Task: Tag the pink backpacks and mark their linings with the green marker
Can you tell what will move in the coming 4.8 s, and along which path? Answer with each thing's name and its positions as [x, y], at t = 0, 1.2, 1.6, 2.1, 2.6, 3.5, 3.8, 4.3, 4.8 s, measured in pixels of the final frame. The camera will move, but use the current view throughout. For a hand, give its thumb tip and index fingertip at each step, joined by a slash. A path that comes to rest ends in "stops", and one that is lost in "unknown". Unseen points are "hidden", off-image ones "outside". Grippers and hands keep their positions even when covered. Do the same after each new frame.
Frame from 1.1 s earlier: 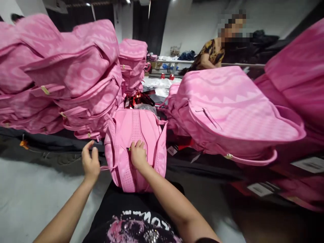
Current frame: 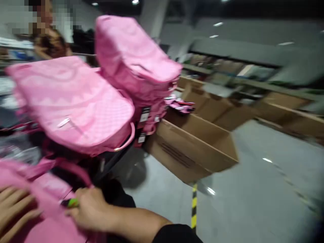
pink backpack: [38, 206] hidden outside [1, 236] outside outside outside outside outside
green marker: [72, 202] hidden [57, 184] [49, 190] [52, 192] [29, 155] [58, 196] [69, 175] [63, 176]

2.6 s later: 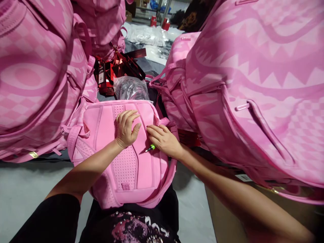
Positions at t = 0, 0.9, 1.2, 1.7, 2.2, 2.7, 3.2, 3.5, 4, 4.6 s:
pink backpack: [123, 153] [119, 153] [119, 152] [117, 151] [115, 147] [115, 145] [116, 144] [117, 145] [124, 149] [138, 226]
green marker: [151, 148] [164, 110] [165, 163] [182, 155] [169, 146] [166, 145] [169, 144] [167, 144] [169, 142] outside
left hand: [140, 124]/[139, 116] [133, 127]/[132, 123] [150, 144]/[152, 133] [152, 151]/[147, 147] [150, 146]/[147, 144] [149, 145]/[147, 143] [149, 146]/[147, 143] [149, 145]/[147, 142] [147, 143]/[145, 133] [158, 198]/[141, 183]
right hand: [149, 139]/[149, 138] [149, 113]/[151, 110] [163, 158]/[161, 144] [172, 149]/[169, 149] [156, 143]/[156, 143] [155, 143]/[156, 143] [155, 141]/[156, 143] [155, 141]/[155, 142] [157, 142]/[158, 143] [174, 221]/[174, 207]

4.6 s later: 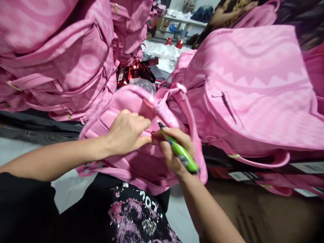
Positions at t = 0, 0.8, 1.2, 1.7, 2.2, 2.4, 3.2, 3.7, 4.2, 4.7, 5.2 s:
pink backpack: [139, 145] [145, 149] [146, 145] [141, 142] [142, 141] [141, 141] [141, 140] [140, 139] [141, 140] [143, 144] [142, 144]
green marker: [180, 152] [157, 145] [159, 134] [155, 132] [156, 132] [156, 132] [151, 131] [151, 131] [149, 129] [140, 133] [133, 130]
left hand: [154, 135]/[144, 128] [146, 126]/[160, 101] [146, 123]/[157, 104] [144, 121]/[154, 106] [147, 123]/[161, 104] [149, 120]/[160, 104] [148, 118]/[158, 105] [149, 118]/[157, 106] [147, 121]/[157, 106] [123, 123]/[133, 101] [122, 124]/[133, 103]
right hand: [161, 138]/[161, 127] [147, 142]/[149, 133] [153, 133]/[151, 127] [151, 133]/[149, 130] [151, 131]/[149, 128] [150, 131]/[147, 128] [147, 129]/[146, 127] [147, 128]/[146, 126] [146, 128]/[144, 126] [135, 131]/[134, 127] [128, 128]/[127, 124]

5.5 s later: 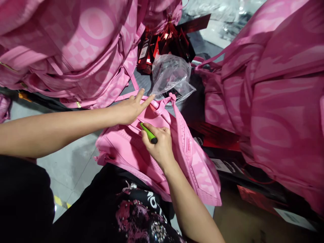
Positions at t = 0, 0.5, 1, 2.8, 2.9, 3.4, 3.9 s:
pink backpack: [156, 152] [154, 151] [151, 149] hidden [148, 144] [146, 148] [142, 155]
green marker: [149, 134] [147, 132] [146, 130] hidden hidden [219, 90] [199, 115]
small black tag card: hidden hidden hidden hidden [176, 93] [188, 85] [162, 103]

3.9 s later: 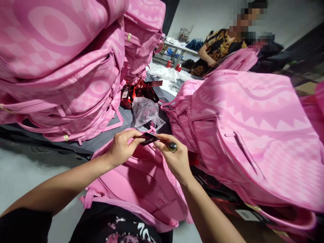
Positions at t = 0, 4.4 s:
pink backpack: [139, 182] [116, 158]
left hand: [144, 138]/[144, 140] outside
right hand: [153, 141]/[154, 138] [148, 168]/[145, 155]

